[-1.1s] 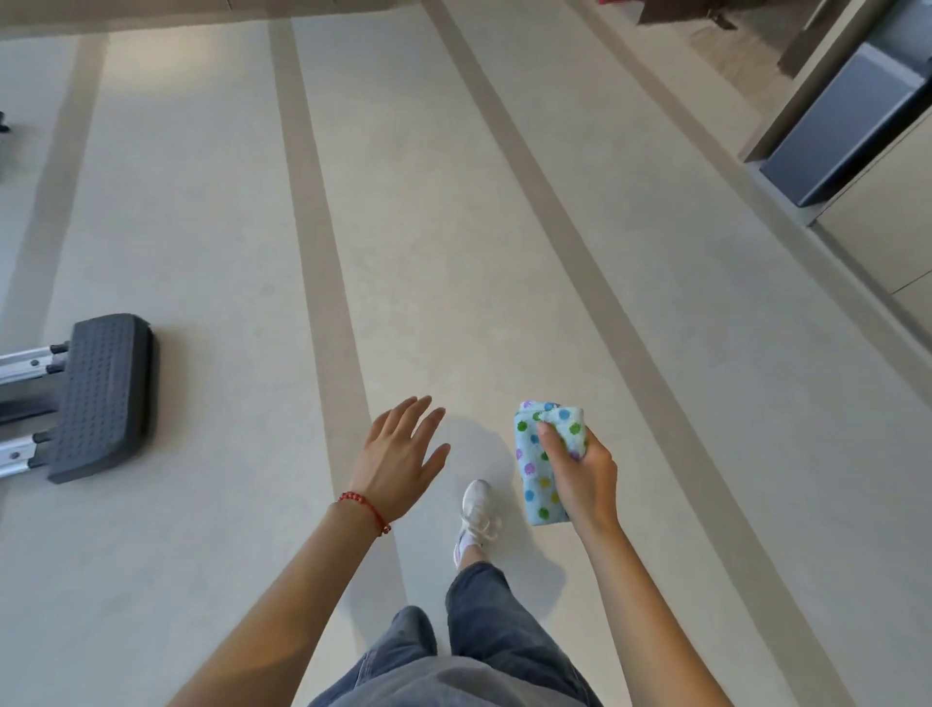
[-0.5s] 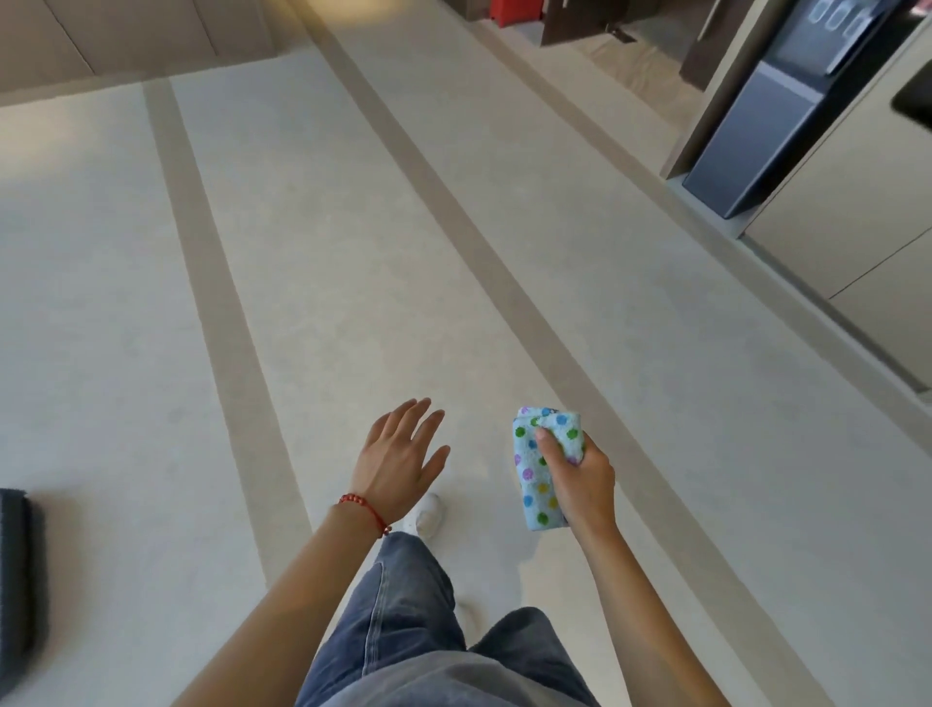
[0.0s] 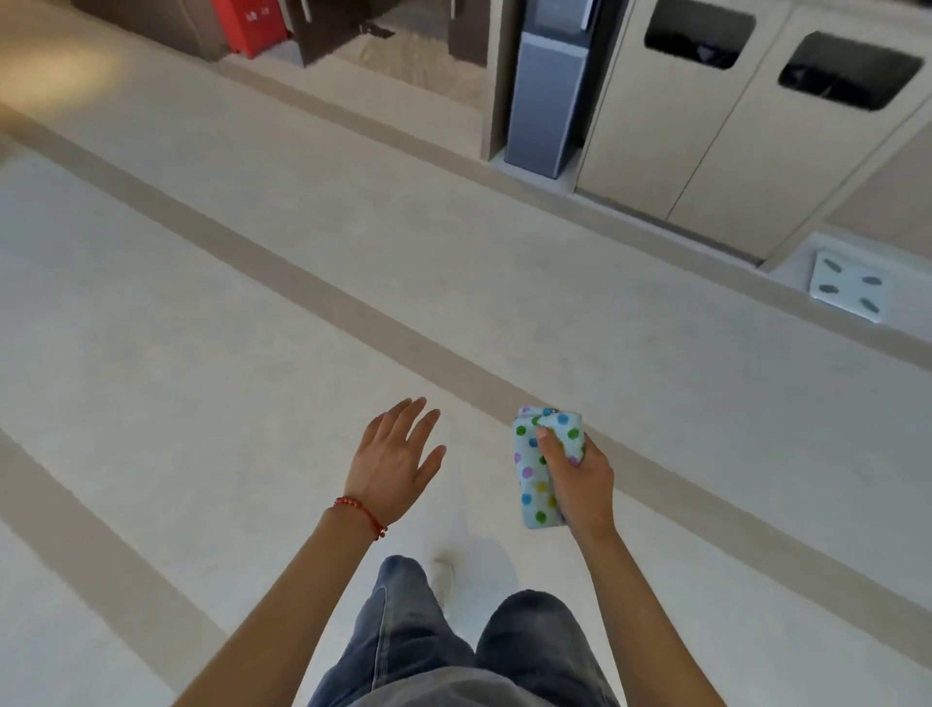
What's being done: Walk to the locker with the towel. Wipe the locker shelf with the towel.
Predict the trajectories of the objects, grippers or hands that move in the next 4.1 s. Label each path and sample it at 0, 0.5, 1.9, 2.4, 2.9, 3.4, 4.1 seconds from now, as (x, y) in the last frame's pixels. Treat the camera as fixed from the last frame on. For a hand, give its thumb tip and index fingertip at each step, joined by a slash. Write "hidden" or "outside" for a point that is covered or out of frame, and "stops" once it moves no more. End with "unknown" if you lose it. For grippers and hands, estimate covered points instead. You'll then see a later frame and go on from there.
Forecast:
folded polka-dot towel: (545, 466) (615, 391) (717, 79) (763, 10) outside stops
left hand: (444, 431)/(429, 421) (531, 335)/(518, 338) (677, 45)/(661, 64) outside/(705, 5) outside outside outside
right hand: (545, 427)/(545, 429) (625, 359)/(622, 368) (725, 61)/(722, 72) outside/(765, 2) outside outside outside

